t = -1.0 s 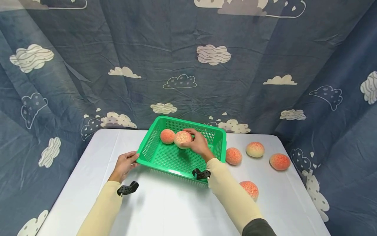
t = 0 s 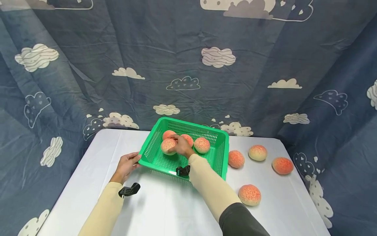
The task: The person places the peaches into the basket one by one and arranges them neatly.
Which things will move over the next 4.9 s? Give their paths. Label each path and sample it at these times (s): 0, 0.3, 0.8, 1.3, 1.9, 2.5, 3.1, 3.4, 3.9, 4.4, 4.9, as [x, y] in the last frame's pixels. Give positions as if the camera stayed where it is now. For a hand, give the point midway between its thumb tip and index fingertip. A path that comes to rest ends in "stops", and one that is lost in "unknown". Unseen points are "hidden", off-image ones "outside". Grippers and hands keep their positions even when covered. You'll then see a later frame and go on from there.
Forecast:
right hand: [173, 144] [172, 146] [170, 147] [170, 148] [171, 147] [172, 145] [186, 144] [200, 143] [227, 142] [243, 149] [241, 154]

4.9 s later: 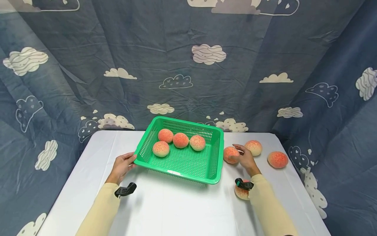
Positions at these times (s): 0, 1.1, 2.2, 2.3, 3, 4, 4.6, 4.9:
pink peach: [231, 155] [232, 152] [226, 140] [222, 140] [197, 140] [176, 146] [176, 152] [177, 153]
right hand: [236, 150] [237, 149] [230, 137] [227, 136] [202, 137] [182, 144] [183, 149] [183, 151]

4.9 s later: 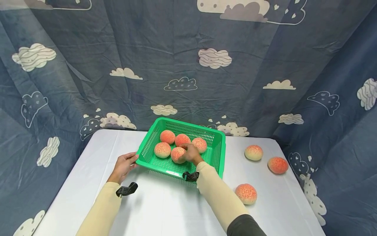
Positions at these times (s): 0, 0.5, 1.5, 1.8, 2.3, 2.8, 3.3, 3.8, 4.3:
right hand: [184, 153] [185, 154] [186, 150] [191, 149] [213, 148] [236, 159] [247, 179] [248, 191] [248, 190]

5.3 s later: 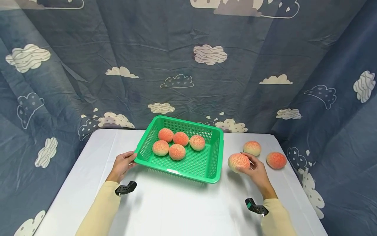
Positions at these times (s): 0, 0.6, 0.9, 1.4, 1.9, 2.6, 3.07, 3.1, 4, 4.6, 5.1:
speckled pink and yellow peach: [239, 163] [224, 151] [212, 150] [199, 146] [193, 148] [193, 153] stops
right hand: [243, 159] [228, 147] [217, 147] [204, 143] [198, 144] [197, 150] [197, 152] [197, 152] [197, 153] [201, 147] [216, 143]

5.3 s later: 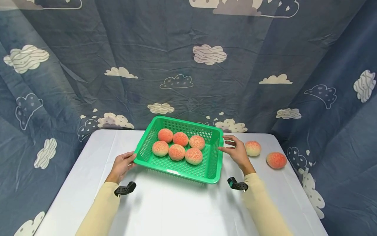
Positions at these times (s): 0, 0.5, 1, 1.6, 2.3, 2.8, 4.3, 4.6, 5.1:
reddish peach: [276, 160] [276, 160] [276, 160] [275, 159] [276, 159] [273, 156] [222, 146] [209, 146] [187, 149]
right hand: [226, 141] [258, 142] [279, 146] [279, 156] [281, 156] [276, 152] [226, 143] [213, 144] [191, 146]

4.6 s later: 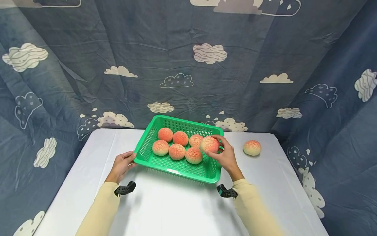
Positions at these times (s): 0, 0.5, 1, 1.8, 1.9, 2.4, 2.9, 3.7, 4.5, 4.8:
reddish peach: [210, 146] [187, 148] [171, 153] [164, 158] stops
right hand: [213, 143] [191, 146] [174, 151] [167, 154] [167, 155] [168, 156] [171, 156] [182, 151] [205, 141] [218, 137]

